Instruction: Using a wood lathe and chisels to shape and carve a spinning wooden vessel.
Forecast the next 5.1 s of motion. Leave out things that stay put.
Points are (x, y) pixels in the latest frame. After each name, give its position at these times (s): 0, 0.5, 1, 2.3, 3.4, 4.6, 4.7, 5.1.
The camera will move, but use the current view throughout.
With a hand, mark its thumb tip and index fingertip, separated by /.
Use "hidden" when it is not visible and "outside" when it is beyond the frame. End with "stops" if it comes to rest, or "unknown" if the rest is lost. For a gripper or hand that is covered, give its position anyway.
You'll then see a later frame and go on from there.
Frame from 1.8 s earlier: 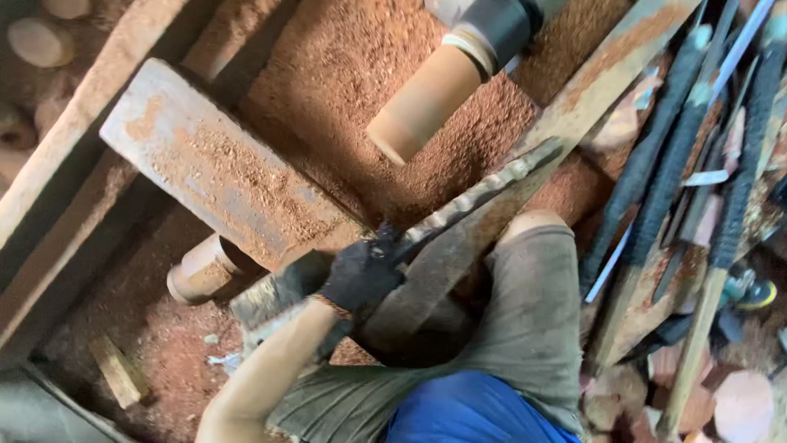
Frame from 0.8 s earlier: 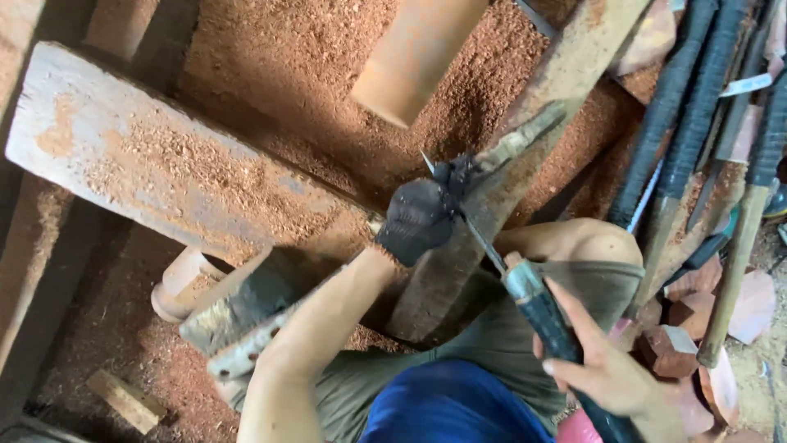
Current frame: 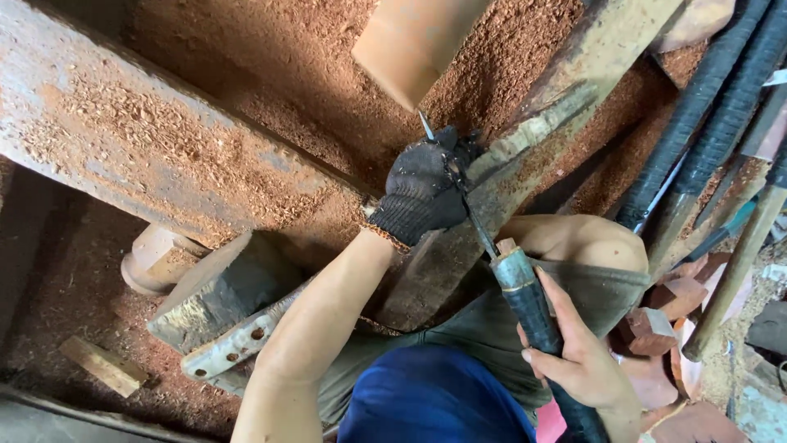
left hand: (455, 193)/(466, 162) (450, 192)/(451, 169) (452, 196)/(452, 174) (454, 193)/(462, 168) (460, 188)/(458, 170) (457, 185)/(453, 174) (458, 186)/(454, 166) (462, 180)/(459, 164)

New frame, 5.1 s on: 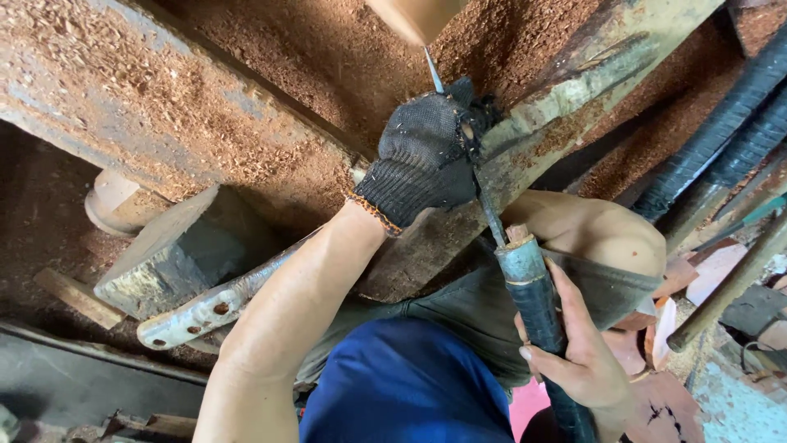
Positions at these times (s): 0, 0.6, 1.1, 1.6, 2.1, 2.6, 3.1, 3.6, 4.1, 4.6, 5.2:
long chisel with black-wrapped handle: (520, 261) (523, 259) (521, 258) (515, 257) (516, 251) (512, 250) (511, 251) (512, 249) (516, 288) (492, 282) (470, 279)
left hand: (466, 153)/(464, 134) (463, 156)/(463, 127) (460, 164)/(461, 144) (455, 161)/(455, 139) (454, 174)/(462, 139) (447, 170)/(451, 144) (450, 178)/(467, 127) (455, 171)/(451, 137) (457, 162)/(470, 129) (448, 171)/(462, 131) (439, 178)/(465, 138)
right hand: (527, 358)/(549, 263) (531, 358)/(548, 261) (532, 357)/(549, 261) (522, 352)/(537, 257) (526, 344)/(541, 253) (524, 347)/(536, 252) (522, 344)/(533, 251) (522, 341)/(534, 249) (523, 396)/(543, 303) (492, 386)/(516, 292) (458, 380)/(494, 295)

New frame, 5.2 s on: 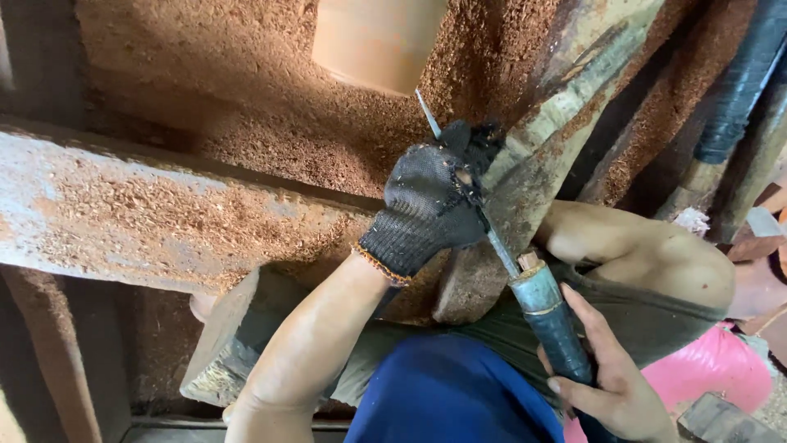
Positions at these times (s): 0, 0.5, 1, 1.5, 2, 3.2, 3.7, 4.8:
long chisel with black-wrapped handle: (536, 289) (542, 282) (550, 279) (550, 277) (548, 279) (554, 275) stops
left hand: (474, 199)/(489, 152) (474, 198)/(464, 186) (474, 196)/(462, 183) (481, 201)/(471, 164) (475, 177)/(469, 169) (474, 179)/(467, 186) (484, 183)/(473, 167) (487, 202)/(473, 185)
right hand: (554, 391)/(567, 293) (565, 383)/(568, 284) (575, 378)/(576, 277) (575, 373)/(573, 272) (571, 377)/(574, 277) (586, 373)/(575, 269) (584, 373)/(571, 270) (588, 360)/(571, 265)

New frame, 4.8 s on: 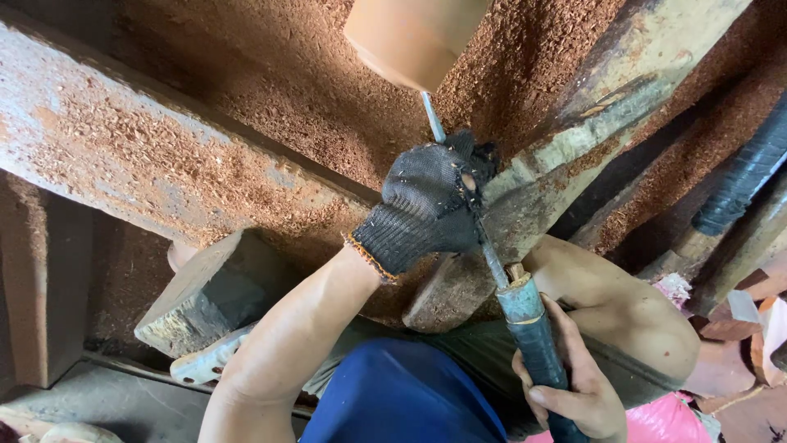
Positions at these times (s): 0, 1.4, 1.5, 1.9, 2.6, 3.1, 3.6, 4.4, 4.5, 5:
long chisel with black-wrapped handle: (520, 302) (508, 301) (510, 301) (508, 300) (519, 295) (516, 294) (519, 292) (513, 295) (511, 294) (502, 296)
long metal tool rest bar with holes: (418, 229) (418, 229) (418, 229) (418, 229) (418, 229) (418, 229) (418, 229) (398, 211) (398, 211) (390, 224)
left hand: (469, 218)/(460, 199) (462, 196)/(463, 185) (460, 196)/(459, 187) (458, 199)/(452, 190) (462, 200)/(457, 179) (457, 200)/(458, 183) (459, 196)/(456, 182) (461, 182)/(464, 160) (454, 180)/(451, 174) (449, 182)/(443, 168)
right hand: (535, 395)/(543, 299) (516, 399)/(535, 298) (518, 399)/(537, 300) (519, 395)/(534, 297) (528, 396)/(550, 297) (523, 393)/(548, 302) (526, 390)/(548, 295) (524, 397)/(543, 305) (521, 398)/(539, 303) (511, 399)/(534, 303)

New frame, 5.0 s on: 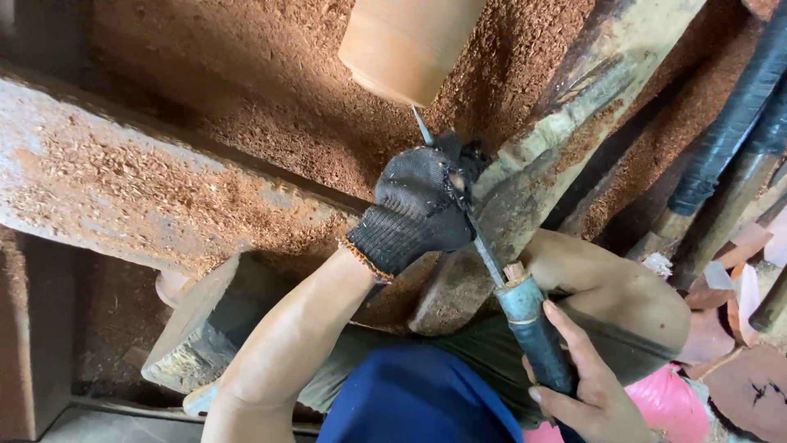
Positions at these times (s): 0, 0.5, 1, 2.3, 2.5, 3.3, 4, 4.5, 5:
long chisel with black-wrapped handle: (519, 300) (518, 300) (514, 296) (518, 286) (517, 285) (524, 283) (525, 280) stops
left hand: (458, 195)/(450, 181) (454, 192)/(461, 178) (457, 207)/(465, 183) (461, 203)/(460, 181) (459, 209)/(461, 178) (468, 207)/(469, 178) (464, 206)/(462, 185) (465, 211)/(462, 187) (464, 219)/(460, 186)
right hand: (537, 401)/(548, 303) (534, 399)/(545, 311) (529, 393)/(535, 301) (537, 382)/(542, 291) (538, 377)/(542, 286) (546, 375)/(549, 279) (545, 367)/(550, 282) (549, 365)/(551, 274) (546, 366)/(548, 275)

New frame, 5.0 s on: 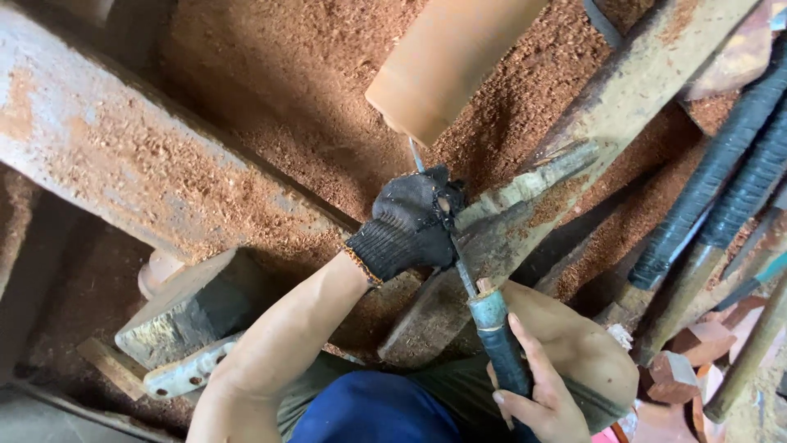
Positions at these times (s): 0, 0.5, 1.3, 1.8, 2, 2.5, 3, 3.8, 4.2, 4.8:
long chisel with black-wrapped handle: (488, 309) (493, 306) (538, 326) (535, 348) (528, 345) (519, 346) (496, 322) (489, 315) stops
left hand: (439, 247)/(440, 217) (441, 242)/(443, 215) (427, 200)/(427, 185) (403, 144)/(371, 94) (396, 141)/(372, 85) (431, 219)/(414, 190) (449, 211)/(445, 183) (437, 214)/(461, 171) (439, 213)/(463, 174) (434, 213)/(460, 168)
right hand: (499, 403)/(511, 314) (505, 393)/(515, 310) (559, 418)/(572, 332) (554, 433)/(565, 355) (548, 436)/(557, 352) outside/(551, 368) (505, 433)/(527, 335) (500, 420)/(519, 328) (507, 419)/(523, 327) (503, 424)/(521, 322)

